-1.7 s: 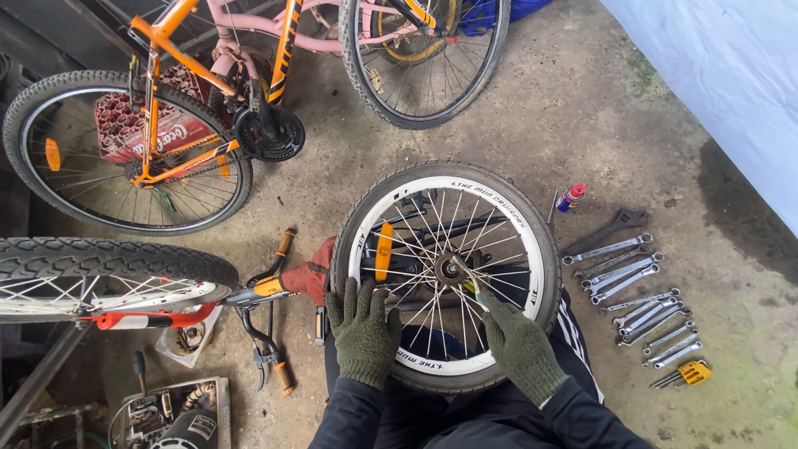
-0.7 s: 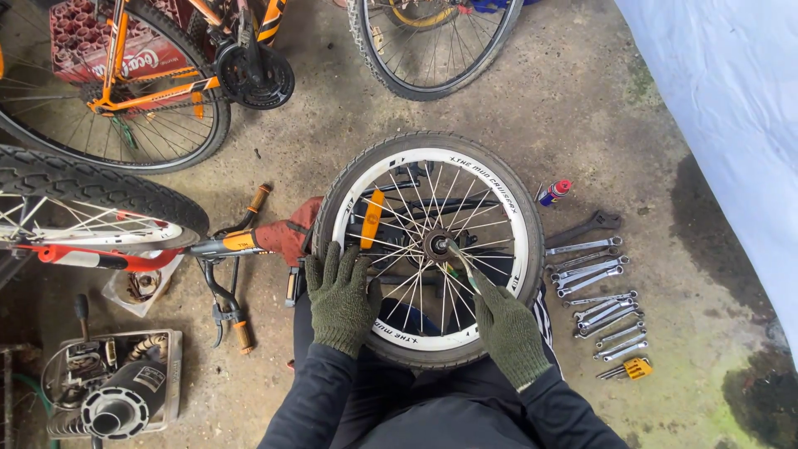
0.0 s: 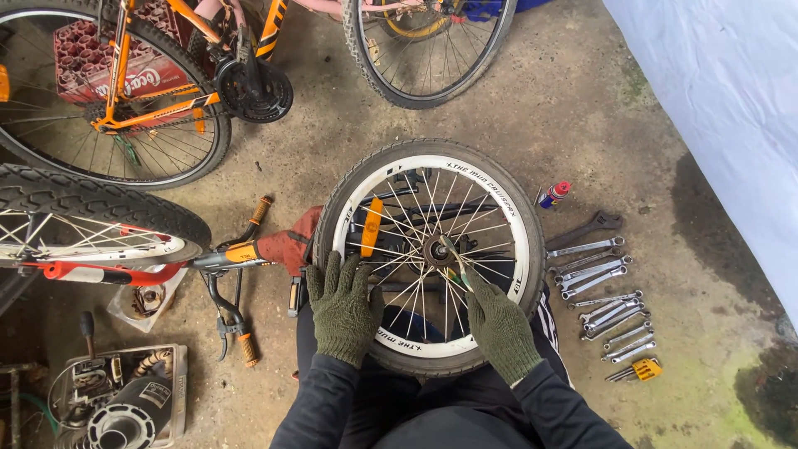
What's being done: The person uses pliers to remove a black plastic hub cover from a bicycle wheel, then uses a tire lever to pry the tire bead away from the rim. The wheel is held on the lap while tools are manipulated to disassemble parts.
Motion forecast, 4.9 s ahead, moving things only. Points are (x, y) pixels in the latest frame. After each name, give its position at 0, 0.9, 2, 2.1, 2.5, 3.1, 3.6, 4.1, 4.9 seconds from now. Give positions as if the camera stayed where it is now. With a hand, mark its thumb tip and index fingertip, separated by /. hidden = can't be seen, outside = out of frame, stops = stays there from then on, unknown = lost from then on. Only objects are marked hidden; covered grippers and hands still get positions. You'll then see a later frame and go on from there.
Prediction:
green and white toothbrush: (459, 263) (459, 265) (462, 275) (459, 265) (465, 280) (464, 276) (461, 271) (467, 277) (458, 298)
right hand: (469, 300)/(466, 267) (470, 303)/(468, 270) (469, 320)/(470, 286) (468, 305)/(469, 270) (470, 324)/(473, 289) (474, 317)/(475, 281) (470, 315)/(472, 280) (475, 316)/(480, 283) (478, 333)/(478, 304)

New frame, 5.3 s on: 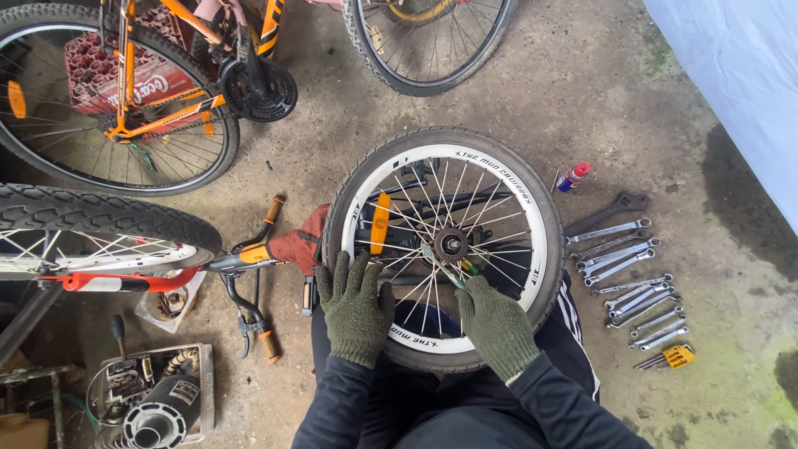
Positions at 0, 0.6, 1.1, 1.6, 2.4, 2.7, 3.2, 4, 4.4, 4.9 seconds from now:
green and white toothbrush: (443, 268) (445, 274) (443, 276) (443, 310) (447, 331) (455, 352) (408, 321) (387, 314) (403, 326) (375, 292)
left hand: (387, 287)/(381, 264) (389, 290)/(379, 265) (387, 290)/(379, 265) (386, 288)/(379, 265) (385, 285)/(377, 262) (375, 286)/(362, 256) (342, 285)/(325, 266) (344, 282)/(328, 266) (345, 282)/(328, 265) (340, 276)/(324, 258)
right hand: (459, 298)/(472, 293) (464, 306)/(472, 304) (459, 312)/(465, 304) (461, 339)/(470, 340) (476, 341)/(488, 341) (489, 371)/(488, 364) (431, 338)/(450, 348) (406, 330)/(425, 332) (421, 342)/(442, 344) (398, 309)/(419, 312)

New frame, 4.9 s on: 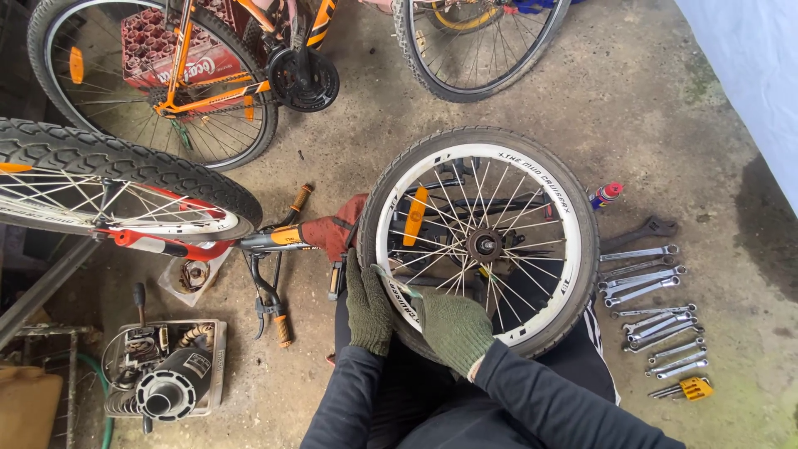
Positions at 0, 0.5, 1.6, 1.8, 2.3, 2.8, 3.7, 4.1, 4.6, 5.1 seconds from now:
green and white toothbrush: (397, 284) (404, 276) (395, 258) (409, 206) (436, 163) (548, 171) (532, 167) (590, 254) (567, 195) (592, 289)
left hand: (365, 264)/(350, 246) (370, 239)/(354, 235) (374, 267)/(354, 251) (376, 271)/(355, 252) (375, 273)/(354, 255) (373, 273)/(353, 254) (371, 266)/(348, 249) (369, 276)/(349, 255) stops
right hand: (418, 303)/(437, 309) (424, 286)/(447, 288) (460, 259)/(436, 252) (444, 221)/(447, 211) (465, 174)/(459, 162) (566, 196)/(568, 187) (549, 186)/(557, 184) (603, 282)/(611, 275) (584, 220)/(591, 216) (604, 321)/(609, 287)

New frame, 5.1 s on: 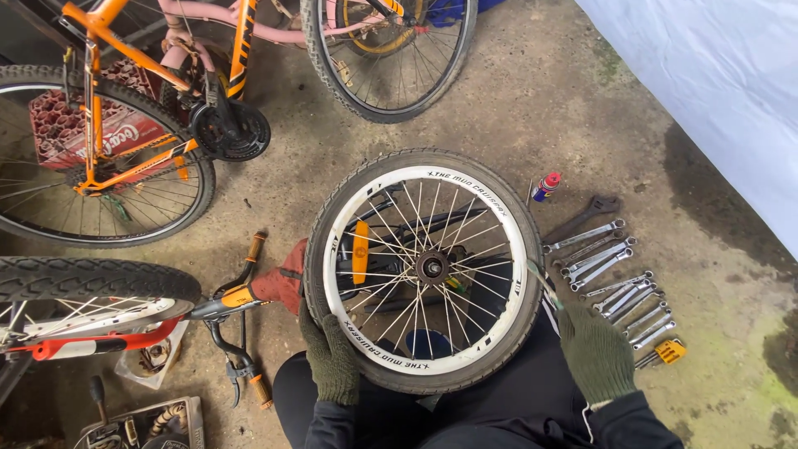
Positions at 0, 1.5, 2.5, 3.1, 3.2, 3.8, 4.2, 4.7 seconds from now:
green and white toothbrush: (546, 286) (539, 289) (450, 371) (484, 365) (484, 363) (426, 367) (461, 369) (403, 364)
right hand: (562, 315)/(561, 281) (557, 328)/(555, 287) (487, 375)/(478, 362) (525, 368)/(509, 350) (523, 368)/(507, 349) (466, 372)/(452, 351) (506, 372)/(483, 348) (444, 373)/(427, 345)

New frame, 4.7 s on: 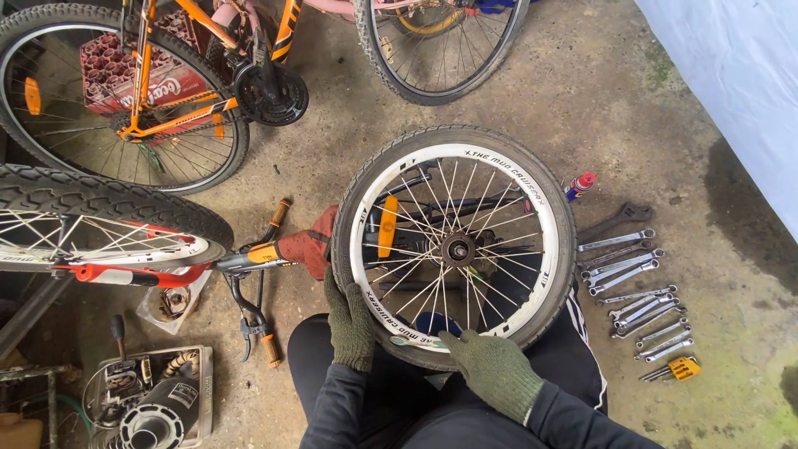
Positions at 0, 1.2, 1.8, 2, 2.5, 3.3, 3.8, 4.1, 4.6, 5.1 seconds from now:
green and white toothbrush: (420, 345) (452, 356) (429, 345) (411, 333) (463, 360) (422, 340) (492, 361) (523, 350) (457, 354) (458, 353)
right hand: (460, 359)/(446, 331) (494, 370)/(482, 341) (473, 362)/(457, 328) (454, 352)/(444, 320) (501, 372)/(496, 341) (460, 359)/(461, 327) (528, 373)/(532, 347) (563, 359)/(563, 339) (487, 357)/(511, 358) (479, 356)/(504, 361)

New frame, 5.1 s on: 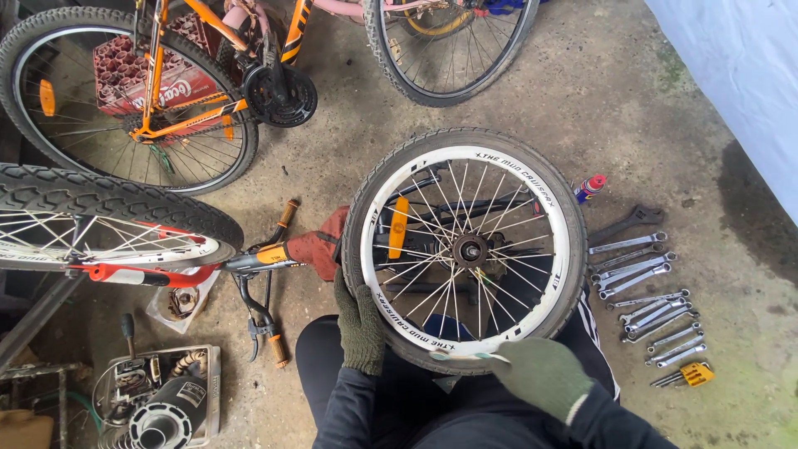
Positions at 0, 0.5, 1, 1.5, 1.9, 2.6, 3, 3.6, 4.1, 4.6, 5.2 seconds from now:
green and white toothbrush: (465, 357) (520, 357) (436, 353) (481, 365) (467, 361) (492, 369) (480, 364) (466, 363) (511, 365) (439, 353) (412, 333)
right hand: (486, 360)/(512, 365) (548, 359)/(566, 357) (461, 365)/(486, 370) (503, 372)/(532, 385) (493, 367)/(514, 372) (517, 377)/(542, 389) (506, 366)/(514, 358) (488, 369)/(509, 373) (538, 370)/(566, 382) (463, 363)/(492, 374) (436, 342)/(465, 350)

